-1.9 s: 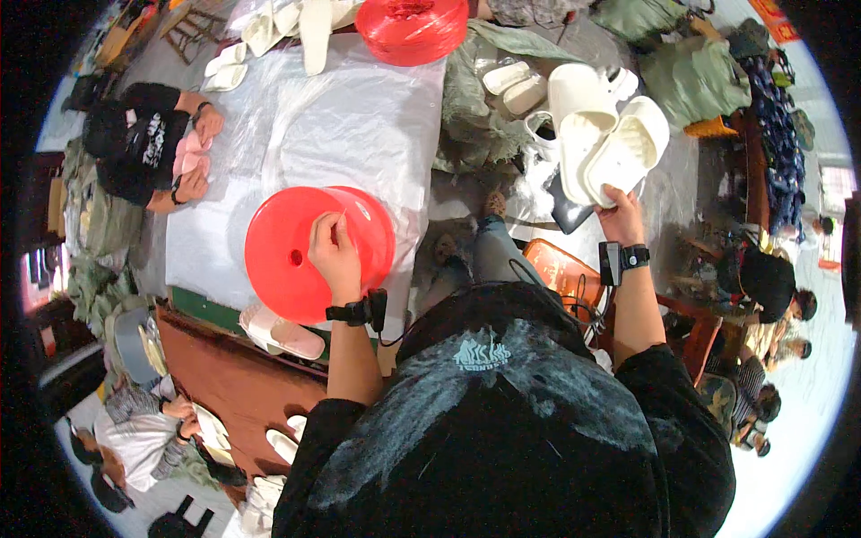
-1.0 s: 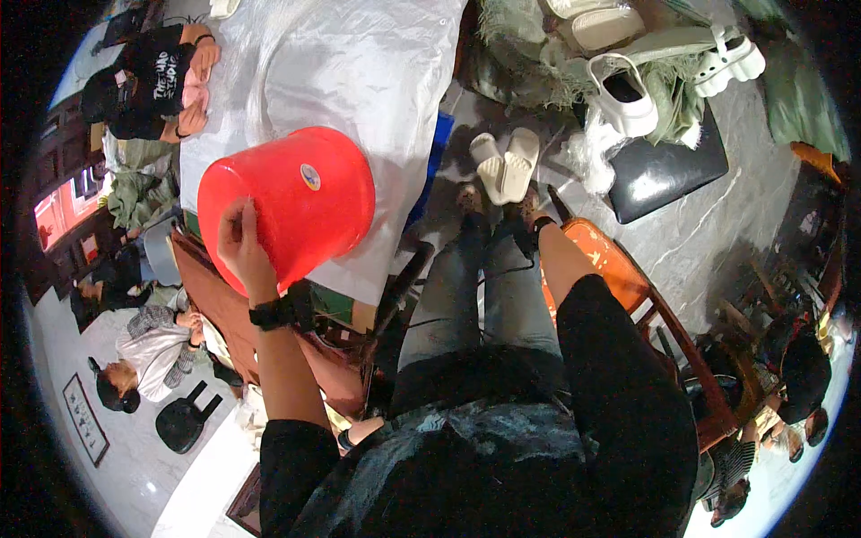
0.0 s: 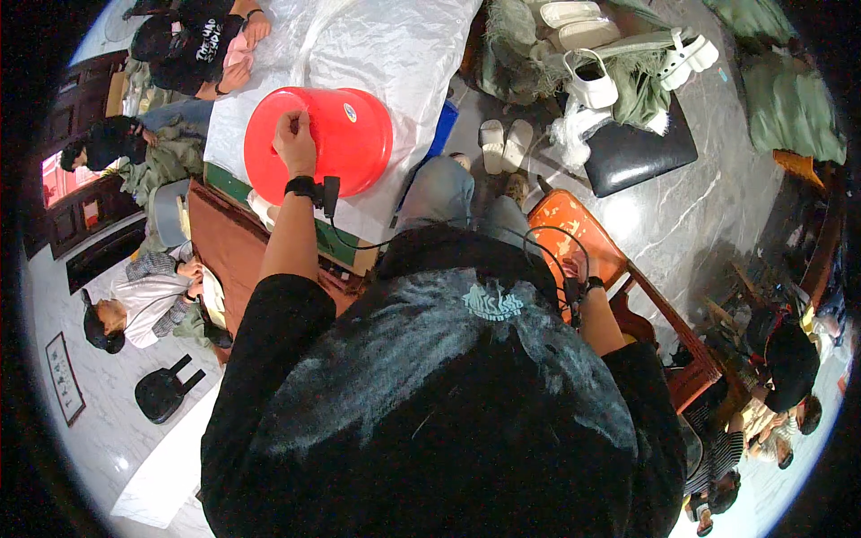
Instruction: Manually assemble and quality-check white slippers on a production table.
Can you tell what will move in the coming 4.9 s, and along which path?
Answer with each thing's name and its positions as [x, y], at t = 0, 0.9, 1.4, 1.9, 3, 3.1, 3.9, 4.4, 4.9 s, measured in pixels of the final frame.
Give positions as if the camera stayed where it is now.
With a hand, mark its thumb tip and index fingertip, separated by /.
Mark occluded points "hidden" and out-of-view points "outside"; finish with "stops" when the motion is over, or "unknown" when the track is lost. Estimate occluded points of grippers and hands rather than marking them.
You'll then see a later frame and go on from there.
left hand: [306, 112]/[303, 114] [300, 116]/[297, 120] [295, 115]/[293, 119] [279, 114]/[277, 121] [282, 118]/[276, 123] [284, 116]/[279, 123] [286, 119]/[281, 127] [282, 127]/[278, 131] [283, 119]/[276, 123]
right hand: [583, 248]/[571, 252] [584, 230]/[579, 234] [432, 213]/[438, 201] [398, 217]/[391, 216] [386, 218]/[381, 217] [386, 212]/[381, 212] [387, 219]/[381, 218] [397, 230]/[391, 228] [372, 224]/[370, 225]

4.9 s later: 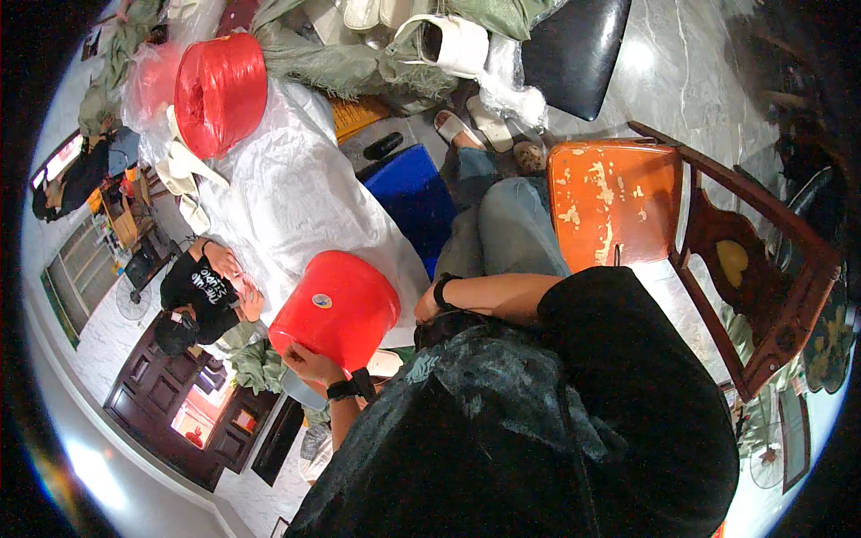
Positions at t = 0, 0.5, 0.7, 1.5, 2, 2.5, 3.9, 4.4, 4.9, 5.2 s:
pair of white slippers: [475, 128] [475, 128] [475, 128] [475, 128] [475, 128] [475, 128] [475, 128] [487, 116] [473, 117] [481, 154]
left hand: [293, 342]/[294, 344] [298, 343]/[299, 344] [302, 347]/[304, 346] [305, 336]/[304, 339] [305, 340]/[305, 340] [303, 336]/[305, 335] [314, 361]/[306, 363] [306, 396]/[298, 397] [303, 380]/[296, 378] [297, 354]/[299, 354]
right hand: [430, 326]/[432, 324] [458, 325]/[462, 323] [482, 324]/[484, 321] [510, 302]/[515, 288] [495, 292]/[501, 282] [497, 264]/[503, 261] [497, 148]/[496, 139] [507, 113]/[493, 110] [491, 115]/[487, 118] [496, 132]/[489, 140]

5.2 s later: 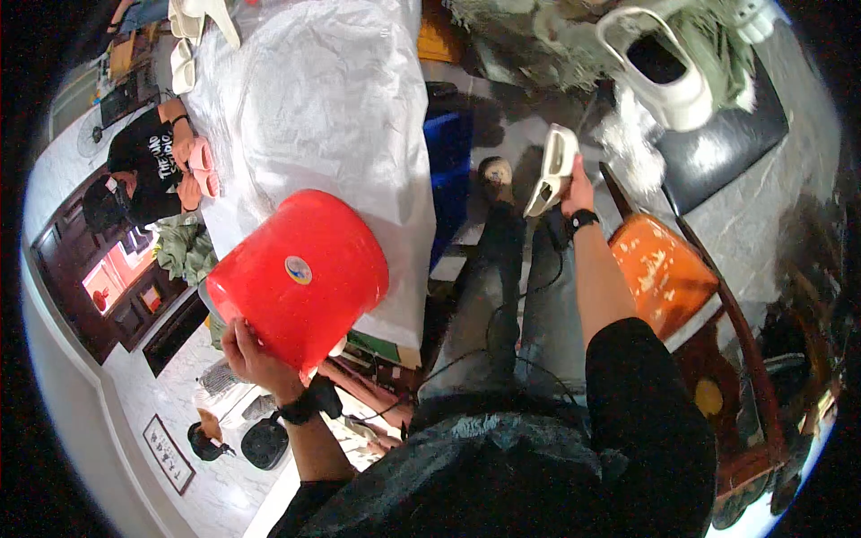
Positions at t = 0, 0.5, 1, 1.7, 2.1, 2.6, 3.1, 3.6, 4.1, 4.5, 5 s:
pair of white slippers: [553, 169] [477, 185] hidden hidden hidden hidden hidden hidden hidden hidden hidden
white slide slipper: hidden hidden hidden hidden hidden hidden [325, 301] [291, 280] [212, 361] [249, 267] [272, 320]
white slide slipper: hidden hidden hidden hidden hidden hidden hidden hidden [215, 436] [238, 382] [217, 407]
left hand: [240, 325]/[242, 324] [244, 316]/[251, 317] [263, 321]/[262, 321] [203, 374]/[205, 364] [235, 399]/[235, 394] [220, 371]/[218, 362] [301, 301]/[298, 294] [287, 314]/[282, 310] [220, 428]/[210, 413] [227, 322]/[229, 298] [234, 375]/[216, 374]
right hand: [579, 157]/[561, 157] [461, 183]/[474, 181] [536, 199]/[534, 200] [205, 340]/[201, 302] [260, 380]/[270, 369] [236, 363]/[245, 360] [188, 282]/[195, 284] [172, 234]/[181, 236] [177, 292]/[190, 291] [221, 278]/[238, 275] [220, 259]/[232, 255]

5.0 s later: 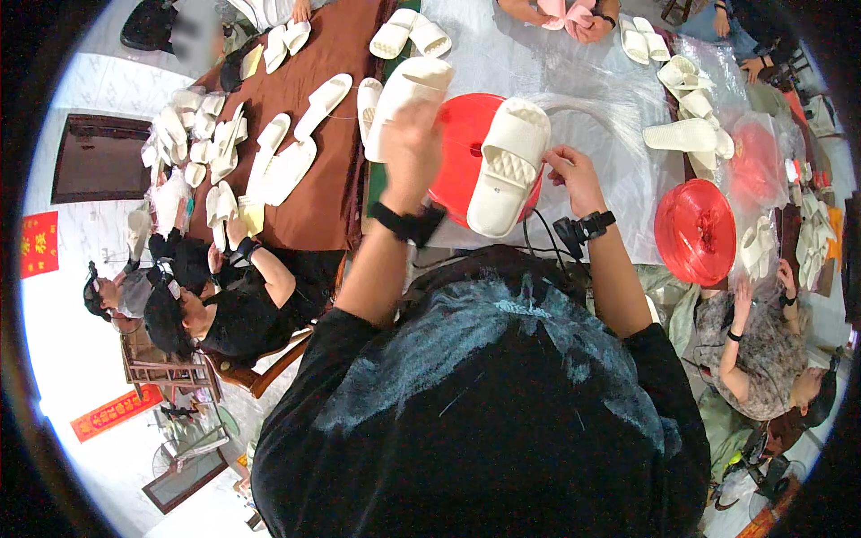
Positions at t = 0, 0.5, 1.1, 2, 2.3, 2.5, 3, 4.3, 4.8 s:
white slide slipper: [509, 165] [509, 165] [509, 165] [460, 149] [499, 164] [505, 161] [488, 124] [452, 122] [495, 146]
white slide slipper: [408, 101] [427, 103] [427, 103] [422, 97] [419, 129] [435, 137] [442, 116] [437, 139] [438, 148]
left hand: [436, 124]/[443, 105] [423, 124]/[423, 116] [426, 125]/[421, 125] [417, 110]/[421, 103] [445, 133]/[453, 112] [479, 154]/[482, 120] [456, 116]/[454, 99] [430, 118]/[425, 101] [450, 158]/[435, 128]
right hand: [549, 154]/[545, 159] [548, 153]/[547, 158] [549, 168]/[548, 176] [493, 126]/[495, 134] [522, 120]/[523, 128] [529, 125]/[529, 133] [601, 165]/[595, 170] [610, 168]/[604, 174] [616, 168]/[616, 168]

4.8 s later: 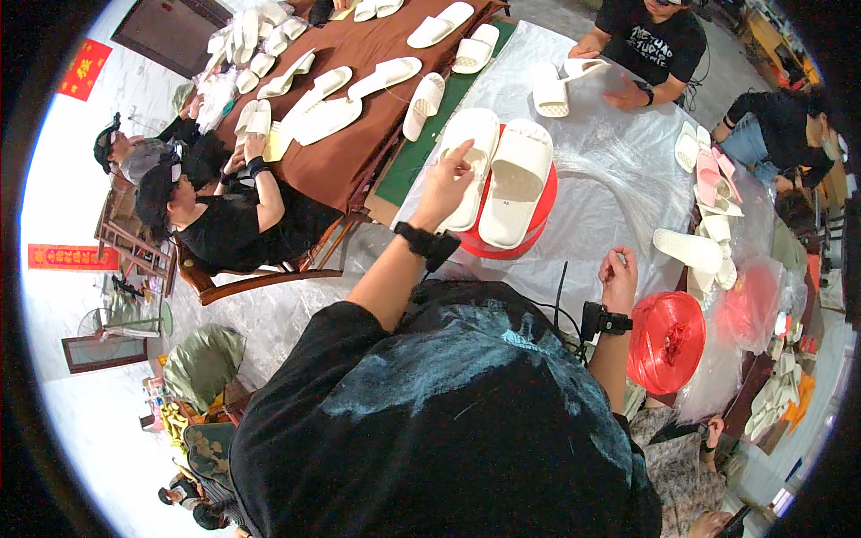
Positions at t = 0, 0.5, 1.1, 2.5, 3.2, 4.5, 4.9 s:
white slide slipper: [465, 161] [464, 168] [464, 167] [464, 168] [465, 169] [470, 184] [466, 176]
left hand: [472, 174]/[471, 143] [415, 206]/[415, 194] [445, 212]/[435, 206] [445, 212]/[436, 206] [448, 209]/[438, 204] [466, 235]/[458, 238] [468, 229]/[458, 232]
right hand: [614, 251]/[614, 251] [604, 241]/[604, 238] [602, 240]/[603, 236] [598, 234]/[592, 224] [536, 206]/[526, 198] [506, 215]/[492, 203] [488, 204]/[475, 189]

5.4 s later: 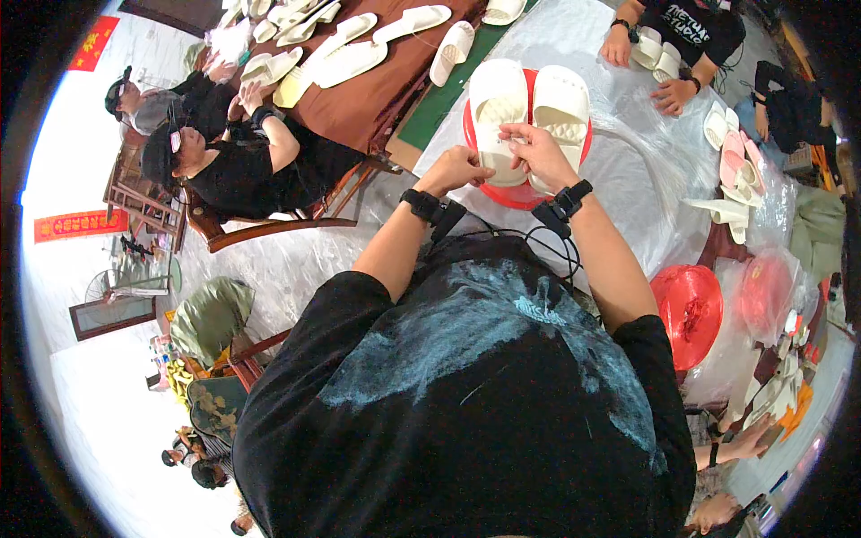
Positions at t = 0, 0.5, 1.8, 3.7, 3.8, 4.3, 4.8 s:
left hand: [495, 173]/[486, 176] [496, 178]/[489, 180] [485, 84]/[485, 77] [521, 58]/[524, 52] [530, 52]/[530, 50] [564, 69]/[569, 70] [577, 83]/[581, 84]
right hand: [514, 146]/[503, 129] [498, 145]/[490, 144] [515, 134]/[512, 130] [537, 138]/[534, 135] [559, 151]/[552, 146] [560, 160]/[548, 164] [555, 141]/[555, 155]

